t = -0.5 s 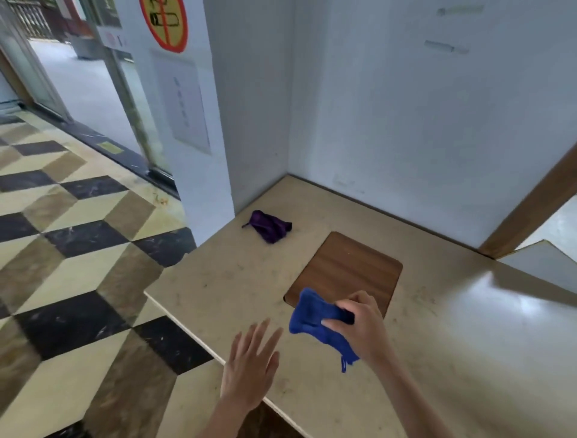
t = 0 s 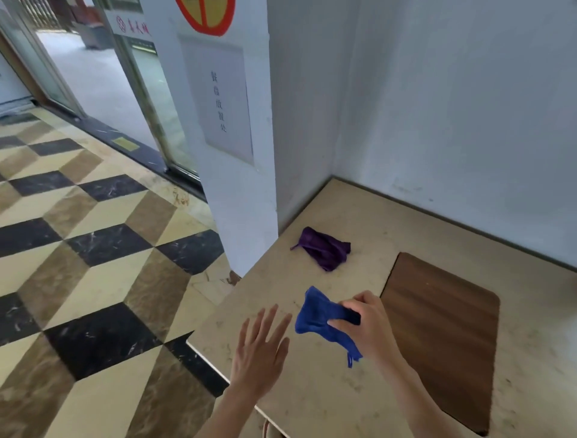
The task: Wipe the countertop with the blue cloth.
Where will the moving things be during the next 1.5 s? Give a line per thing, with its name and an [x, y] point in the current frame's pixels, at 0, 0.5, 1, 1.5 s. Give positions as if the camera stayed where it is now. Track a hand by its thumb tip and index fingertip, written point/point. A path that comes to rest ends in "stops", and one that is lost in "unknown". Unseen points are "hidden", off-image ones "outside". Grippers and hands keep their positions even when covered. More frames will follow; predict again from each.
blue cloth: [326, 321] [294, 279] [289, 272] [289, 272]
left hand: [285, 345]/[286, 320] [253, 291]/[260, 275] stops
right hand: [330, 320]/[337, 314] [300, 279]/[302, 273] [286, 286]/[298, 264] [299, 274]/[301, 267]

